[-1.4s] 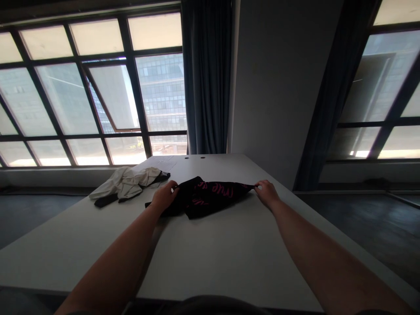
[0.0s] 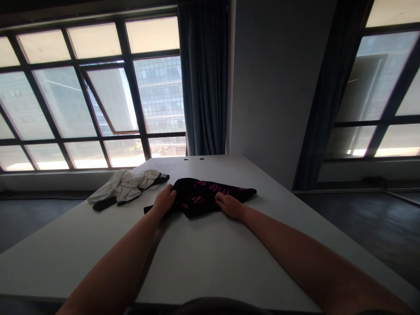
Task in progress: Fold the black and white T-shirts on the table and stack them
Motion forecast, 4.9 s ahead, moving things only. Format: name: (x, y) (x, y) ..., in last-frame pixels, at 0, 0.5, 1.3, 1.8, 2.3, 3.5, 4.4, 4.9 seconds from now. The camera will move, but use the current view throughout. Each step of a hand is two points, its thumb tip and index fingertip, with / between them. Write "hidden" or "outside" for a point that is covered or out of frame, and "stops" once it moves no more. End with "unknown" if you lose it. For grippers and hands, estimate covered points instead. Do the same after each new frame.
black T-shirt with pink lettering: (201, 197) (208, 204) (207, 207) stops
left hand: (173, 191)/(174, 191) (163, 198)/(158, 202) (177, 200)/(179, 195) (176, 194)/(174, 196) (178, 197)/(174, 202) (181, 199)/(175, 207) (182, 204)/(174, 208) (181, 201)/(182, 194)
right hand: (217, 202)/(216, 203) (249, 184)/(250, 190) (236, 195)/(232, 190) (236, 196)/(235, 195) stops

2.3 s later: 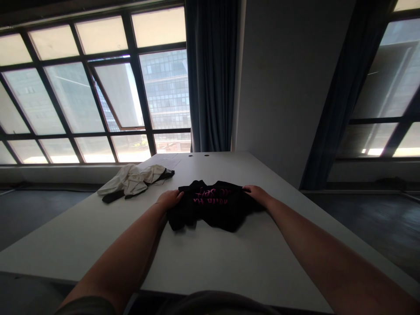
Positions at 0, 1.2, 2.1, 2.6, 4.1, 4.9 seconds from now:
left hand: (183, 193)/(179, 197) (186, 195)/(179, 202) (187, 200)/(178, 203) (186, 196)/(187, 189) (187, 196)/(186, 202) (194, 198)/(199, 191)
right hand: (241, 193)/(240, 193) (242, 193)/(240, 193) (242, 192)/(240, 193) (242, 193)/(240, 192) (234, 202)/(232, 206) (230, 198)/(225, 200)

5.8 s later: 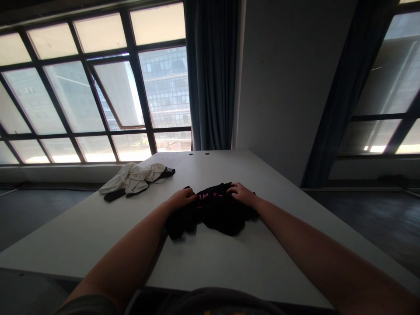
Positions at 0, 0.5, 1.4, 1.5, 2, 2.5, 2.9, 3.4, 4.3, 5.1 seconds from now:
left hand: (196, 196)/(192, 199) (195, 194)/(198, 195) (195, 194)/(195, 197) (195, 194)/(195, 197) (187, 186)/(187, 185) (176, 180)/(173, 173) (174, 179)/(170, 172) (183, 194)/(183, 191) (201, 198)/(203, 194) (207, 208)/(209, 204)
right hand: (232, 195)/(226, 193) (232, 196)/(226, 195) (232, 195)/(227, 196) (232, 195)/(227, 196) (234, 191)/(230, 192) (250, 181)/(247, 177) (258, 180)/(258, 171) (249, 191)/(244, 187) (226, 197)/(221, 195) (228, 202)/(225, 199)

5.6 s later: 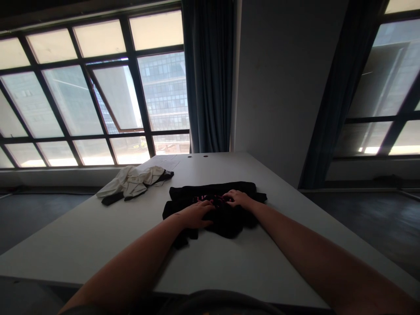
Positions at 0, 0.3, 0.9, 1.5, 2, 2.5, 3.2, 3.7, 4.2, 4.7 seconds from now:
black T-shirt with pink lettering: (216, 208) (216, 208) (217, 208) (217, 205) (206, 231) (203, 241) (213, 240) (204, 230) stops
left hand: (211, 224)/(218, 210) (211, 224)/(216, 212) (210, 222)/(214, 219) (199, 212)/(202, 210) (188, 201)/(185, 195) (191, 200)/(191, 195) (216, 224)/(222, 214) (174, 198)/(178, 191) (193, 202)/(196, 200) (194, 203)/(200, 201)
right hand: (227, 203)/(223, 197) (227, 204)/(224, 199) (233, 198)/(233, 196) (234, 198)/(236, 198) (215, 237)/(224, 238) (202, 249)/(208, 252) (220, 197)/(217, 199) (222, 220)/(223, 220) (216, 213)/(208, 208) (217, 207)/(217, 199)

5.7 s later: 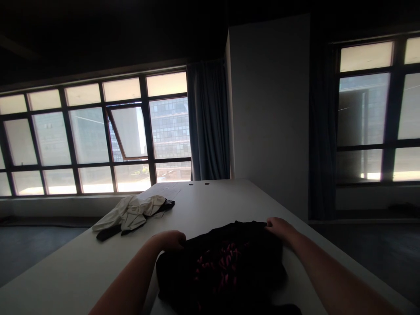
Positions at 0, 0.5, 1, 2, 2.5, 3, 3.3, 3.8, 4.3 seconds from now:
black T-shirt with pink lettering: (220, 269) (220, 263) (222, 260) (224, 254) (222, 254) (221, 268) (220, 272) (220, 276) (219, 278)
left hand: (182, 252)/(184, 246) (173, 226)/(168, 224) (169, 240)/(173, 236) (175, 238)/(175, 231) (154, 223)/(156, 221) unknown
right hand: (266, 228)/(267, 229) (261, 231)/(261, 232) (259, 228)/(256, 225) (271, 213)/(272, 214) unknown

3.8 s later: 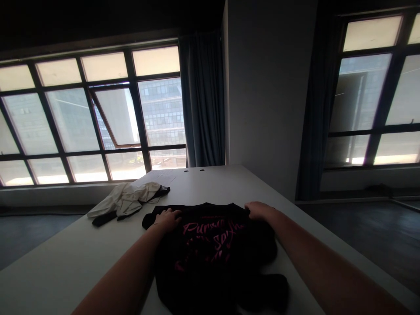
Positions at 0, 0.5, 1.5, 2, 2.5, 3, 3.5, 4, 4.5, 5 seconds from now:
left hand: (180, 218)/(181, 213) (184, 214)/(184, 214) (177, 217)/(180, 210) (165, 199)/(163, 198) (168, 210)/(165, 211) (183, 192)/(182, 187) (192, 208)/(190, 202) stops
right hand: (251, 217)/(245, 213) (240, 215)/(240, 216) (254, 212)/(248, 209) (254, 191)/(250, 190) (256, 202)/(255, 203) (235, 191)/(234, 187) (244, 212)/(246, 212) (289, 207)/(287, 205) (265, 208)/(264, 205) (266, 206)/(269, 208)

